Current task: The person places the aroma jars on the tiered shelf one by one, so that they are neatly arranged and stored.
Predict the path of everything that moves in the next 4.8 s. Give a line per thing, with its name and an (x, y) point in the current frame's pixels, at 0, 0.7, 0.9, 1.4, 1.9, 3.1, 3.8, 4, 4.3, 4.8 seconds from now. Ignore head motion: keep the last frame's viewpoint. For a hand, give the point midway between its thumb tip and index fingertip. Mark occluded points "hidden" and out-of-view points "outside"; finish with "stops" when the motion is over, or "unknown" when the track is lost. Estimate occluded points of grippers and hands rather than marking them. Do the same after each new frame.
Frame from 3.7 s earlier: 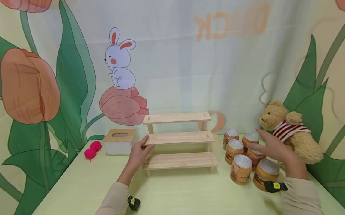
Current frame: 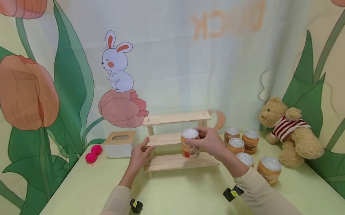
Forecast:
orange aroma jar with white lid: (190, 143) (168, 126) (165, 121) (157, 114) (156, 111) stops
right hand: (185, 134) (165, 118) (163, 114) (155, 107) (154, 105) (172, 116) (209, 137) (226, 139) (250, 141) (258, 155)

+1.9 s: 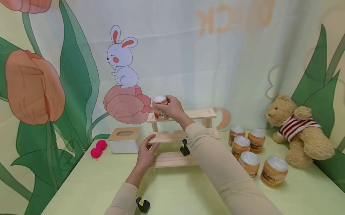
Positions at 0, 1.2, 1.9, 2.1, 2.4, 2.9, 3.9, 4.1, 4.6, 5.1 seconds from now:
orange aroma jar with white lid: (274, 171) (274, 171) (274, 171) (274, 171) (274, 171) (274, 171) (280, 160) (277, 155) (244, 142) (219, 136)
right hand: (159, 102) (177, 113) (214, 135) (232, 137) (256, 140) (264, 154) (266, 149) (263, 144) (233, 133) (208, 127)

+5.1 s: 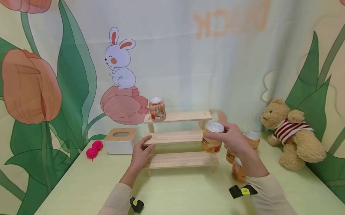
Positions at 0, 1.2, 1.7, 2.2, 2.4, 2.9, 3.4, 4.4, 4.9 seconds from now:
orange aroma jar with white lid: (213, 137) (188, 107) stops
right hand: (204, 129) (181, 102) (182, 100) (183, 102) (184, 101) (191, 99) (205, 103) (236, 131) (249, 127)

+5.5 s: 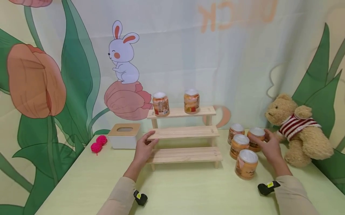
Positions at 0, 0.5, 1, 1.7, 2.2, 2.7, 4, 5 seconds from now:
orange aroma jar with white lid: (256, 139) (256, 139) (256, 139) (259, 134) (263, 129) (259, 125) (218, 134) (186, 130)
right hand: (250, 130) (248, 128) (245, 129) (249, 125) (254, 119) (248, 117) (210, 125) (179, 122)

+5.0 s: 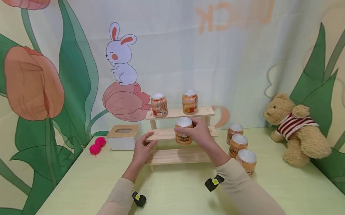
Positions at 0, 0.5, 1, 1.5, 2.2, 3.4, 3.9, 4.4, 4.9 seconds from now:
orange aroma jar with white lid: (184, 131) (171, 130) (168, 127) stops
right hand: (178, 122) (165, 122) (164, 119) (165, 118) (164, 118) (189, 129) (205, 125) (227, 121) (239, 132)

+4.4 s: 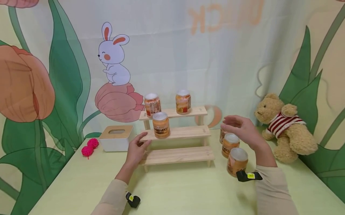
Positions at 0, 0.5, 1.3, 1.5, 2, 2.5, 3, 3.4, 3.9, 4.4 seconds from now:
orange aroma jar with white lid: (237, 162) (237, 162) (237, 162) (237, 162) (237, 162) (242, 161) (235, 154) (233, 150) (218, 139) (209, 135)
right hand: (219, 121) (232, 131) (231, 153) (230, 155) (230, 154) (234, 151) (228, 145) (224, 141) (212, 130) (202, 127)

